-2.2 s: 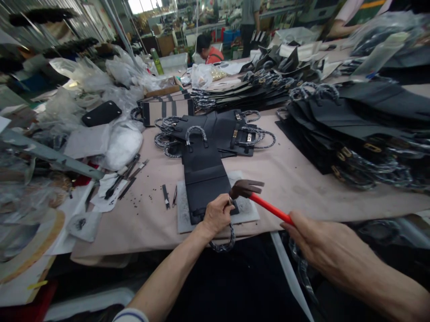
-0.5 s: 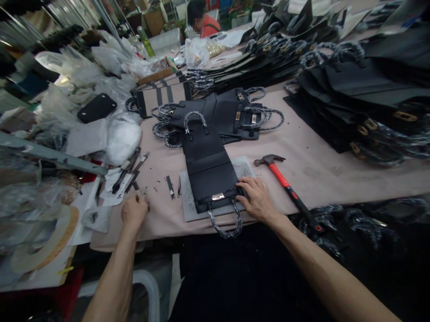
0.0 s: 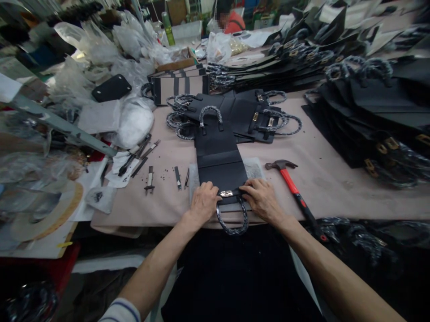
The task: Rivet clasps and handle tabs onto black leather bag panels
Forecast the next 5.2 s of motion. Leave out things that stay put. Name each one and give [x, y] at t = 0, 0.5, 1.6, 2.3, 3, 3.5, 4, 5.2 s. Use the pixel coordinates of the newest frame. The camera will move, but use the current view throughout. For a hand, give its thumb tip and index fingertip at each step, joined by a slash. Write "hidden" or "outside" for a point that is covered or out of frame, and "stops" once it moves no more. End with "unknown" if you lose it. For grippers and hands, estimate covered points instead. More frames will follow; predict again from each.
flat steel chisel punch: [177, 177] [177, 177] [177, 177] [176, 177] [173, 187] [200, 184] [211, 187] [214, 189]
left hand: [219, 197]/[218, 196] [214, 198]/[218, 199] [177, 178]/[177, 179] [179, 181]/[177, 182] [177, 188]/[174, 184] [207, 189]/[203, 184] [216, 191]/[217, 188] [220, 192]/[222, 189]
right hand: [244, 193]/[239, 189] [245, 194]/[237, 195] [232, 199]/[228, 194] [233, 198]/[230, 194] [233, 198]/[231, 194] [234, 201]/[230, 200] stops

